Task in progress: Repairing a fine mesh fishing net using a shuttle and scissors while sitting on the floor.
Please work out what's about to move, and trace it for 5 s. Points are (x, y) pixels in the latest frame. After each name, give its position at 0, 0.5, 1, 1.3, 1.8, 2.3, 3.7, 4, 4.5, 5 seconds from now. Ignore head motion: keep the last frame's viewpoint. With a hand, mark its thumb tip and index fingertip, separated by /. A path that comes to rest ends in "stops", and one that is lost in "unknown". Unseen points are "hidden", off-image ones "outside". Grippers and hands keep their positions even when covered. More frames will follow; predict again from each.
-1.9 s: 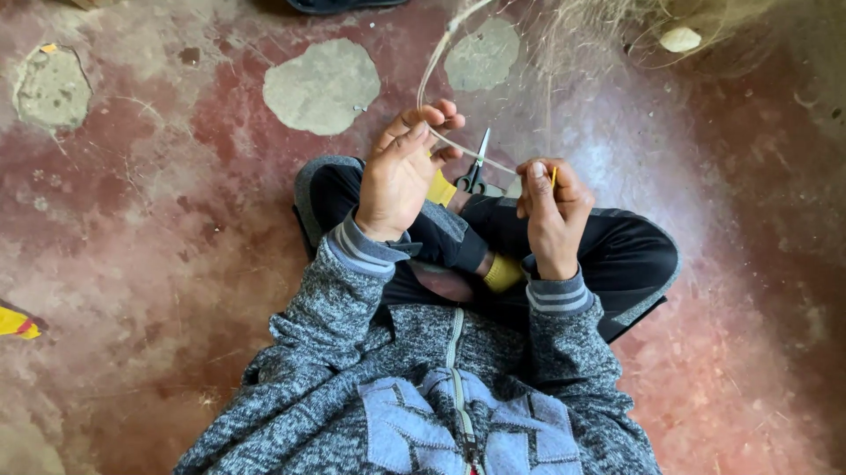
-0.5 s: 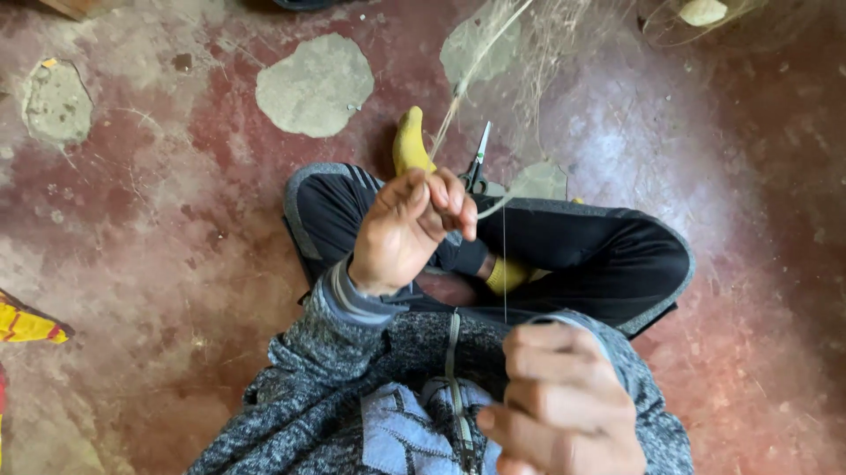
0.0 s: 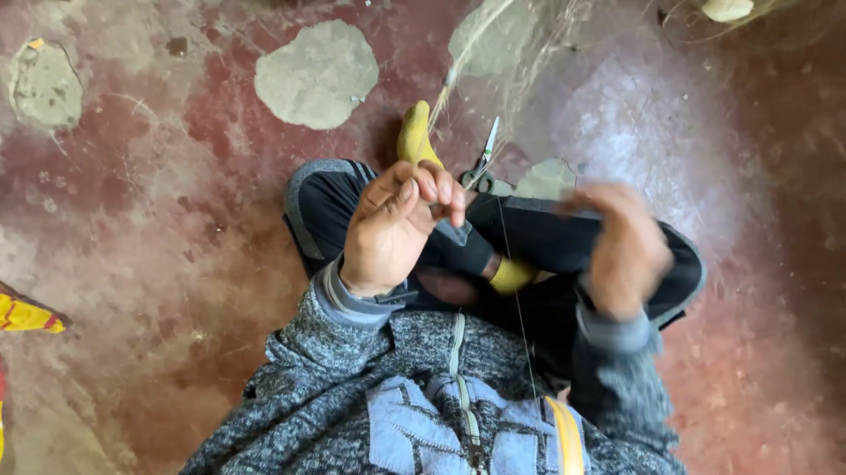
black-handled scissors: (485, 158) (483, 144) (473, 147) (481, 168) (499, 223) (538, 337) (515, 298) (503, 314) (477, 270) (481, 272)
fine mesh fishing net: (526, 40) (549, 18) (512, 37) (510, 47) (525, 49) (541, 66) (518, 67) (520, 74) (517, 70) (516, 77)
left hand: (413, 187)/(432, 198) (407, 197)/(423, 202) (376, 214)/(396, 218) (364, 234)/(384, 222) (363, 258)/(393, 236) (381, 258)/(411, 232) (361, 277)/(404, 242) (368, 257)/(415, 238) (393, 236)/(422, 235) (394, 241)/(423, 239)
right hand: (591, 236)/(570, 191) (466, 177)/(480, 166) (482, 166)/(484, 156) (457, 168)/(456, 150) (423, 154)/(425, 140) (537, 394)/(518, 324) (523, 348)/(512, 307) (497, 353)/(498, 310) (482, 283)/(501, 253) (490, 281)/(506, 261)

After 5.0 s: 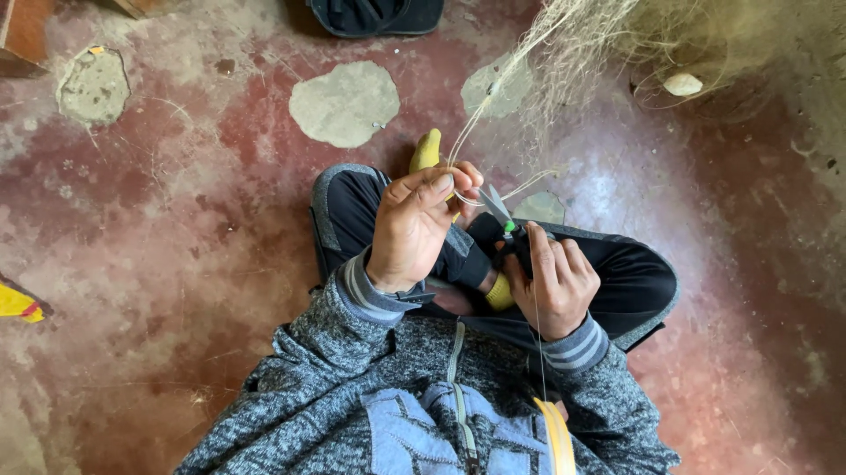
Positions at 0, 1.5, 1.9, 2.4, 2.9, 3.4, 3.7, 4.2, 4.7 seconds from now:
black-handled scissors: (509, 228) (549, 268) (545, 228) (544, 228) (611, 221) (562, 203) (553, 194) stops
fine mesh fishing net: (560, 53) (571, 58) (575, 62) (577, 63) (565, 58) (566, 49) (556, 52) (591, 89) (697, 108)
left hand: (447, 183)/(470, 184) (450, 183)/(470, 186) (455, 188)/(474, 194) (455, 193)/(474, 199) (448, 178)/(466, 183) (444, 165)/(459, 152) (437, 165)/(446, 154) (472, 198)/(481, 191) (557, 209)/(572, 205)
right hand: (512, 243)/(529, 221) (536, 282)/(560, 256) (547, 252)/(566, 226) (548, 253)/(562, 226) (608, 250)/(619, 220) (575, 199)/(577, 186) (568, 197)/(570, 188) (569, 225)/(507, 191) (624, 251)/(607, 233)

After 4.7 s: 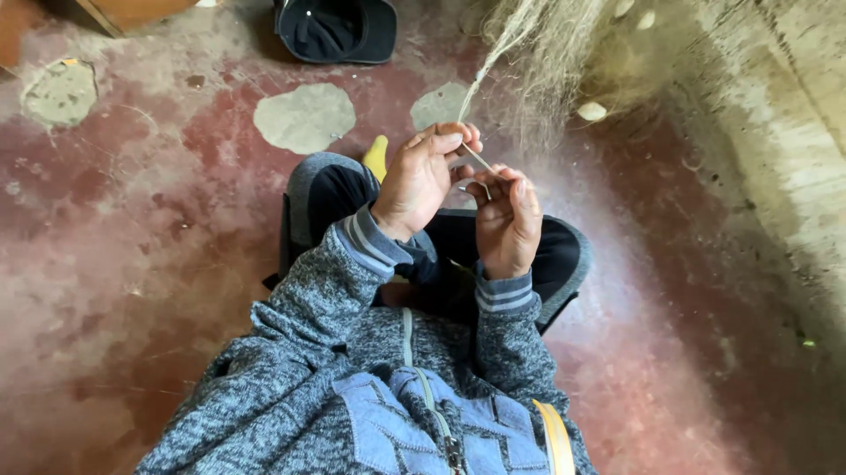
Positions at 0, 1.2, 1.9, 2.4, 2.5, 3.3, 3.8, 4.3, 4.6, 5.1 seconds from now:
yellow netting shuttle: (556, 439) (556, 439) (556, 439) (556, 439) (556, 439) (556, 439) (509, 380) (519, 108) (494, 120) (495, 115)
fine mesh fishing net: (545, 53) (543, 59) (537, 37) (510, 14) (505, 11) (529, 29) (506, 16) (513, 13) (504, 10) (515, 11)
left hand: (456, 135)/(467, 133) (466, 135)/(466, 146) (445, 121)/(449, 135) (415, 101)/(421, 108) (411, 97)/(414, 105) (436, 120)/(442, 121) (429, 102)/(435, 102) (440, 106)/(449, 108) (463, 111)/(460, 105) (464, 122)/(465, 112)
right hand: (518, 184)/(504, 169) (510, 166)/(507, 164) (556, 158)/(533, 165) (516, 143)/(496, 144) (509, 142)/(489, 142) (519, 160)/(496, 153) (521, 238)/(516, 248) (509, 65)/(501, 59) (485, 83)/(476, 76) (485, 83)/(476, 84)

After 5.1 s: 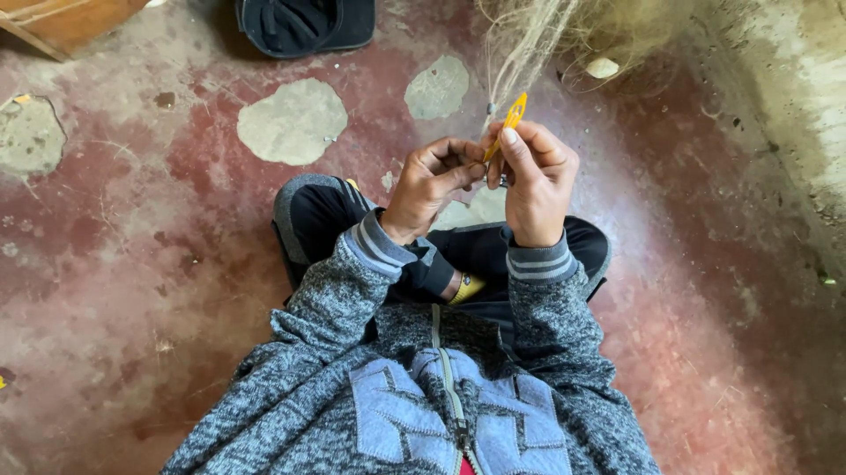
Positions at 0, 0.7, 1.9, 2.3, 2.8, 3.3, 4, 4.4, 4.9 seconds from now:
yellow netting shuttle: (506, 127) (492, 149) (583, 137) (510, 175) (555, 194) (590, 185) (524, 186) (639, 170) (575, 170)
fine mesh fishing net: (531, 42) (527, 45) (509, 57) (510, 68) (550, 75) (554, 83) (543, 87) (541, 94) (544, 94)
left hand: (483, 168)/(482, 153) (457, 140)/(468, 131) (428, 144)/(441, 144) (438, 147)/(441, 149) (479, 165)/(482, 157) (485, 183)/(490, 173) (504, 188)/(511, 176) (498, 188)/(498, 198) (505, 193)/(527, 165)
right hand: (505, 131)/(493, 130) (487, 161)/(482, 158) (589, 147)/(575, 144) (510, 189)/(500, 195) (566, 208)/(554, 209) (601, 195)/(582, 201) (532, 195)/(518, 200) (648, 181)/(623, 185) (584, 185)/(564, 188)

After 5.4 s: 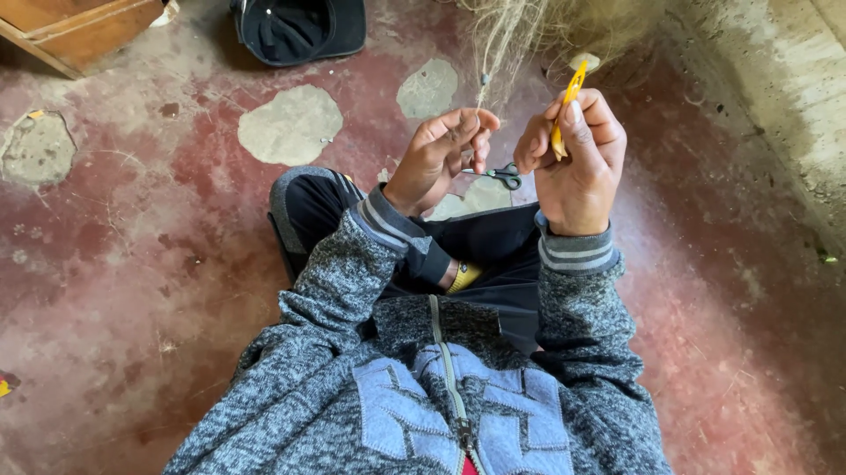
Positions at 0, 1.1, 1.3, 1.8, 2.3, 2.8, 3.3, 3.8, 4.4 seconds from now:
yellow netting shuttle: (566, 108) (691, 101) (717, 105) (754, 120) (512, 162) (492, 138) (564, 142) (571, 150) (555, 188)
fine mesh fishing net: (508, 37) (491, 43) (491, 44) (486, 43) (499, 46) (498, 43) (517, 55) (520, 63) (522, 74)
left hand: (475, 117)/(496, 121) (450, 120)/(445, 131) (449, 119)/(442, 131) (440, 118)/(441, 126) (451, 113)/(458, 120) (450, 116)/(457, 121) (453, 122)/(461, 125) (460, 132)/(469, 133) (459, 136)/(467, 139)
right hand: (573, 104)/(551, 112) (689, 103)/(670, 108) (720, 109)/(699, 107) (750, 122)/(732, 124) (519, 155)/(505, 158) (497, 134)/(487, 135) (569, 141)/(552, 141) (575, 152)/(561, 154) (557, 187)/(546, 190)

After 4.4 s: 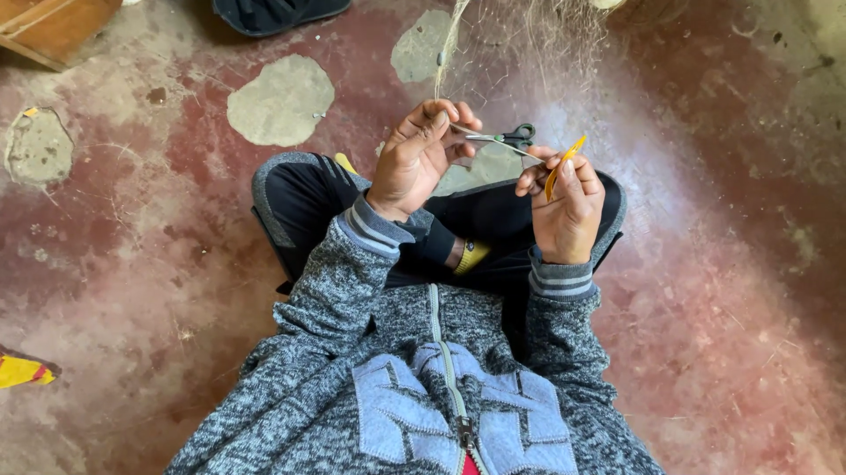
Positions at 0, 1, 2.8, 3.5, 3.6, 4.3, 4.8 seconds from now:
yellow netting shuttle: (563, 165) (537, 146) (518, 122) (516, 124) (516, 124) (521, 128) (526, 117)
fine mesh fishing net: (516, 29) (473, 27) (460, 14) stops
left hand: (443, 113)/(454, 116) (431, 94)/(440, 95) (423, 76)/(431, 80) (422, 77)/(430, 81) (422, 77)/(430, 81) (426, 84)/(434, 88) (430, 90)/(438, 93)
right hand: (565, 163)/(552, 167) (539, 143)/(529, 148) (522, 120)/(511, 123) (519, 122)/(508, 126) (518, 122)/(509, 125) (523, 125)/(515, 127) (526, 115)/(521, 112)

